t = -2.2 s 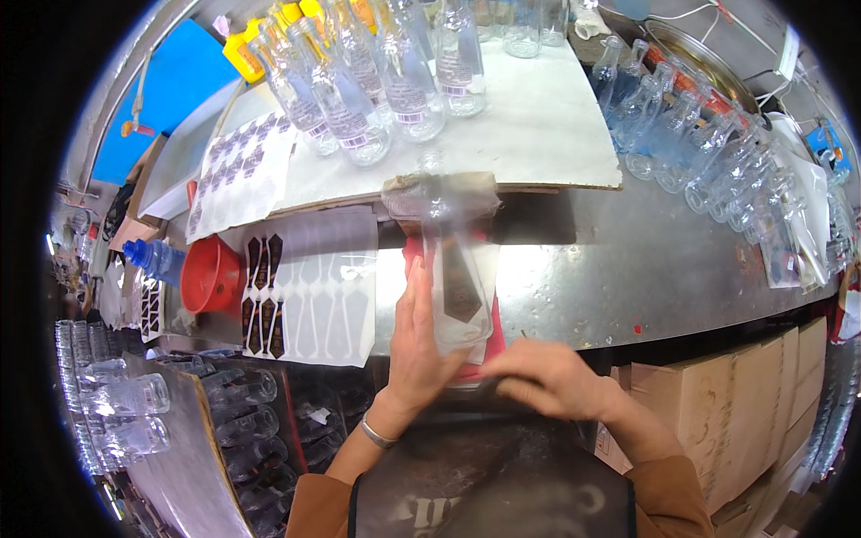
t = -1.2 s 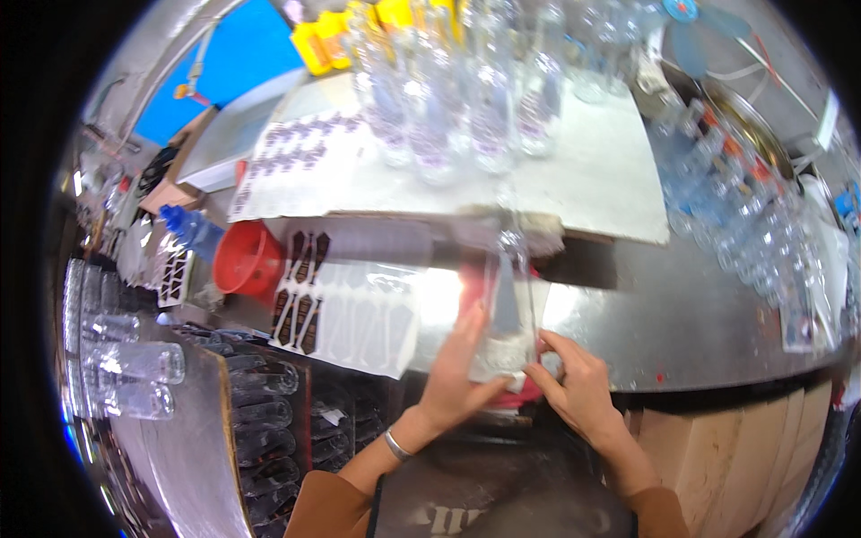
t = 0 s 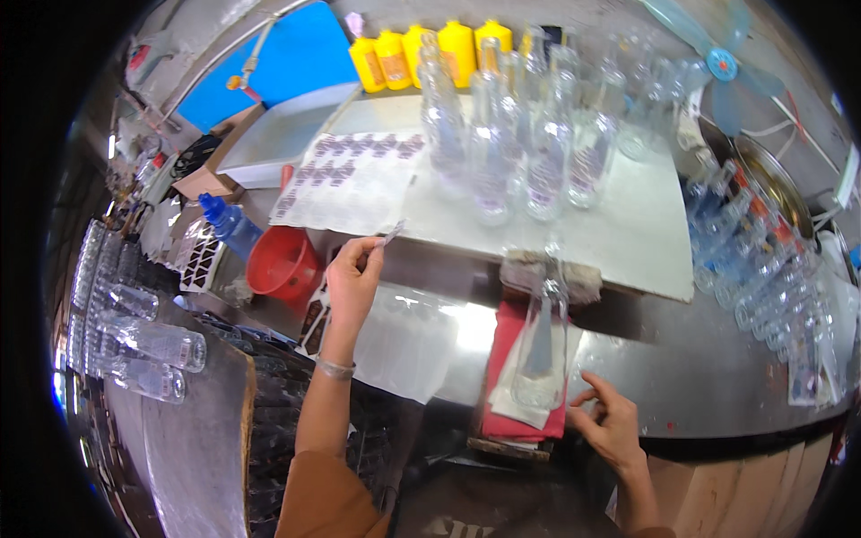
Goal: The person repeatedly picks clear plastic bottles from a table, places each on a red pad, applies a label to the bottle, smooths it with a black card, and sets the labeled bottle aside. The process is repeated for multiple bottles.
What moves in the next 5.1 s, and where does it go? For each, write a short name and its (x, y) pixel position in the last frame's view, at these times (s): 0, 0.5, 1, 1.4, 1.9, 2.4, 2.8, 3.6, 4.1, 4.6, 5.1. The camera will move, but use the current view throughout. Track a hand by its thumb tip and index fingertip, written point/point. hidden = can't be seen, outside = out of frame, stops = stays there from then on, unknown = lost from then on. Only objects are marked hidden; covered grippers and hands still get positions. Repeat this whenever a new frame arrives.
clear bottle: (543, 339) (536, 330) (532, 328) (532, 329) (533, 332) (530, 331) (533, 331) (533, 335) (540, 331) (522, 329) (529, 332)
black card: hidden hidden hidden (557, 410) (561, 410) (557, 411) (575, 396) (528, 349) (533, 327) (551, 361) (556, 283)
clear barcode label: (393, 233) (548, 330) (537, 351) (537, 350) (537, 354) (535, 352) (539, 354) (539, 358) (539, 360) (521, 353) (538, 353)
left hand: (379, 248)/(380, 243) (531, 378)/(541, 357) (529, 369)/(538, 328) (526, 359)/(539, 323) (524, 364)/(532, 325) unknown
right hand: (571, 413)/(584, 374) (532, 409)/(557, 359) (561, 397)/(569, 358) (546, 353)/(555, 325) (546, 360)/(555, 329) (547, 357)/(554, 329) (581, 336)/(570, 331) (538, 391)/(533, 372) (544, 345)/(542, 333) (561, 390)/(565, 374) (569, 299)/(570, 275)

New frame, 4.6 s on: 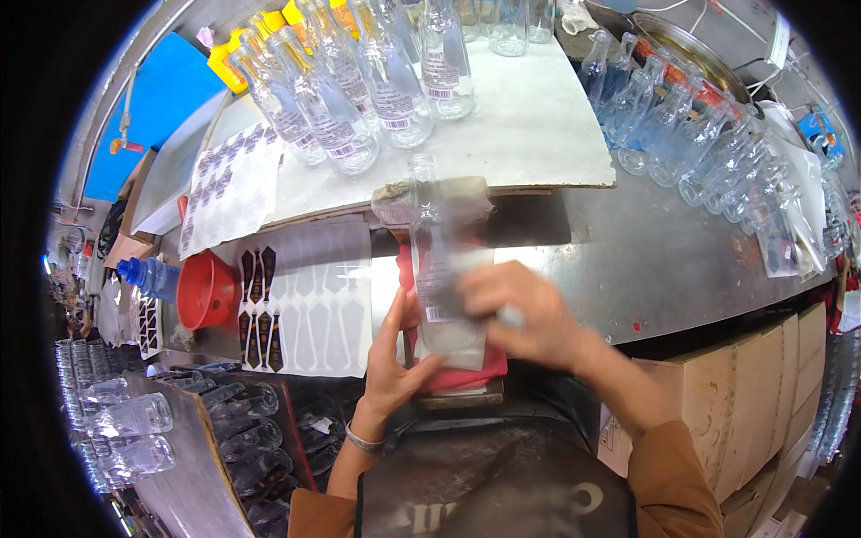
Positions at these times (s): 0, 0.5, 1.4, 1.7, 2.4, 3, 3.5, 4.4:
clear bottle: (440, 266) (446, 268) (435, 274) (438, 243) (524, 34) (466, 24) stops
black card: (460, 296) (430, 208) (481, 389) (550, 290) (560, 38) (614, 190) (630, 340) hidden
clear barcode label: (439, 293) (453, 289) (435, 294) (440, 269) (520, 67) hidden hidden hidden
left hand: (441, 357)/(397, 286) (461, 352)/(395, 286) (409, 299)/(380, 251) (467, 295)/(403, 233) (434, 320)/(373, 257) (424, 264)/(385, 194) (647, 268)/(648, 212) (689, 305)/(696, 259)
right hand: (485, 325)/(478, 307) (451, 220)/(444, 193) (506, 388)/(489, 376) (537, 240)/(515, 235) outside outside (617, 296)/(636, 207) (679, 308)/(681, 248)

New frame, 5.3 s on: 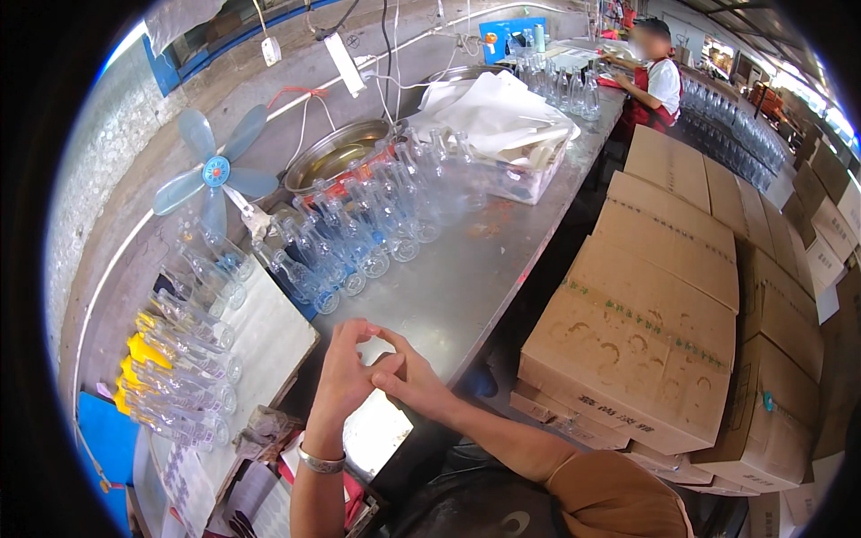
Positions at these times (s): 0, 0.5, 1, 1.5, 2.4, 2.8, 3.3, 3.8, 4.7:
clear bottle: (213, 276) (213, 276) (213, 276) (213, 276) (259, 407) (303, 451) (296, 461) (297, 458) (288, 462)
black card: hidden hidden (376, 397) (333, 392) (246, 375) (304, 438) (342, 478) hidden hidden
left hand: (398, 361)/(375, 329) (390, 367)/(366, 332) (316, 410)/(285, 378) (297, 469)/(275, 439) (305, 479)/(265, 451) (303, 469)/(276, 456) (312, 484)/(280, 469) (310, 462)/(270, 441) (257, 506)/(244, 513)
right hand: (369, 378)/(375, 330) (365, 383)/(367, 338) (340, 354)/(332, 339) (184, 252)/(190, 232) (198, 359)/(197, 340) (261, 422)/(262, 410) (330, 485)/(310, 459) (344, 492)/(319, 461) (353, 449)/(340, 432)

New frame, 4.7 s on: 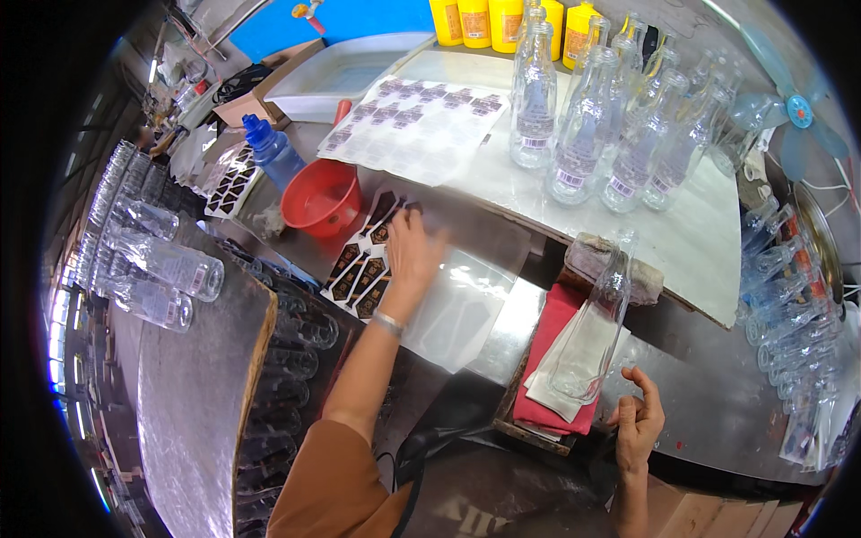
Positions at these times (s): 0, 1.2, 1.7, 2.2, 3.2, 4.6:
black card: hidden hidden hidden hidden (615, 375) (595, 427)
black tie-shaped label: (410, 215) (441, 329) (517, 293) (595, 351) (596, 354) (591, 347)
left hand: (444, 233)/(419, 212) (438, 375)/(445, 341) (506, 304)/(523, 302) (570, 389)/(584, 367) (586, 355)/(605, 300) (567, 362)/(573, 313)
right hand: (621, 397)/(632, 371) (619, 409)/(623, 394) (625, 403)/(631, 389) (624, 387)/(624, 370) (612, 297)/(612, 308) (591, 368)/(602, 343)

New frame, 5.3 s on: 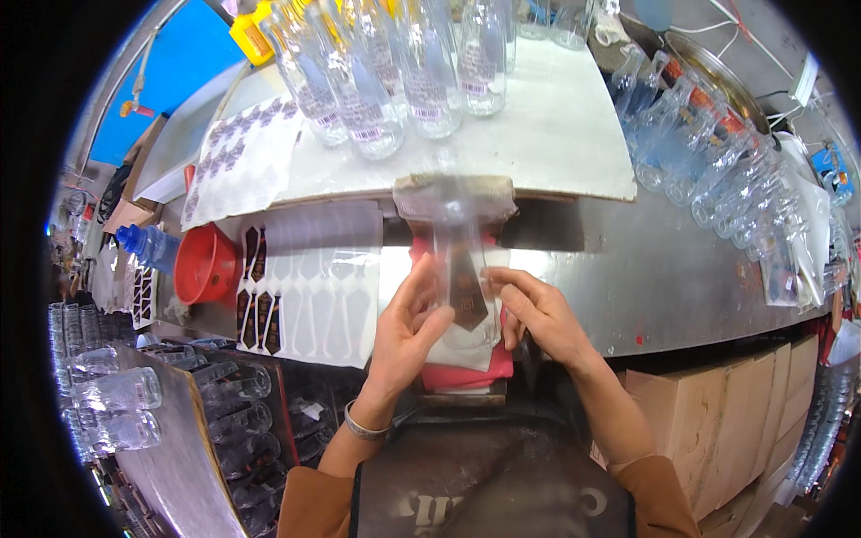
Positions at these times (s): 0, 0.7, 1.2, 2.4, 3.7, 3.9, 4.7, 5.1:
black card: (527, 352) (529, 296) (495, 186) (513, 302) (547, 309) (542, 254) (517, 195) (537, 218)
left hand: (446, 309)/(427, 255) (459, 276)/(452, 225) (460, 279)/(427, 210) (442, 221)/(451, 234) (443, 219)/(458, 240) (444, 224)/(457, 241) (458, 210)/(458, 238) (440, 221)/(463, 240)
right hand: (502, 286)/(488, 276) (541, 275)/(532, 261) (496, 187)/(482, 157) (498, 252)/(465, 218) (528, 246)/(512, 240) (540, 219)/(525, 208) (524, 188)/(517, 155) (543, 209)/(539, 177)

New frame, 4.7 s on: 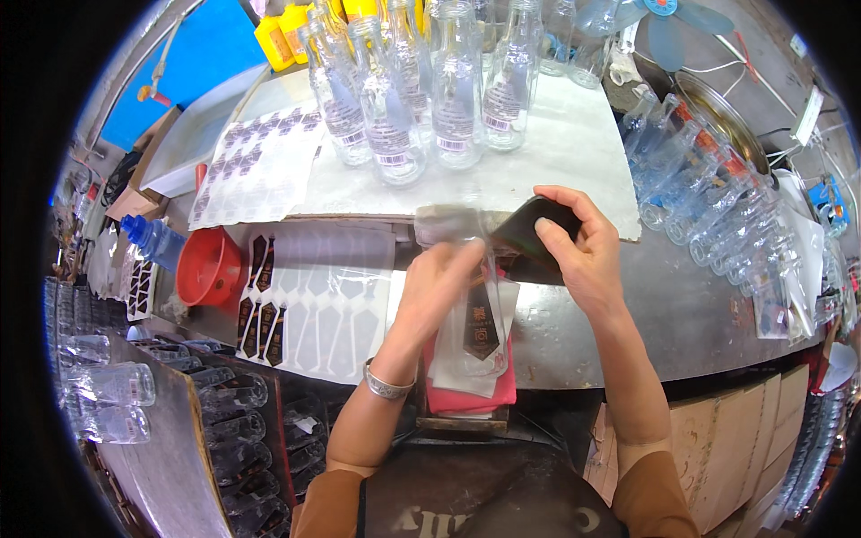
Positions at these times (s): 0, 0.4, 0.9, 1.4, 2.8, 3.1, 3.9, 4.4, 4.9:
black card: (533, 231) (549, 254) (473, 232) (457, 292) (462, 253) (477, 331) (516, 395) (515, 395) (525, 377)
left hand: (474, 240)/(470, 267) (456, 251)/(474, 269) (462, 323)/(433, 255) (475, 377)/(420, 298) (473, 375)/(418, 301) (469, 376)/(420, 304) (462, 332)/(442, 281) (460, 330)/(442, 280) (441, 321)/(433, 281)
right hand: (540, 225)/(535, 193) (556, 246)/(553, 215) (498, 255)/(480, 235) (480, 318)/(477, 312) (486, 298)/(478, 284) (494, 348)/(483, 330) (486, 339)/(494, 316) (485, 338)/(493, 315) (514, 320)/(502, 313)

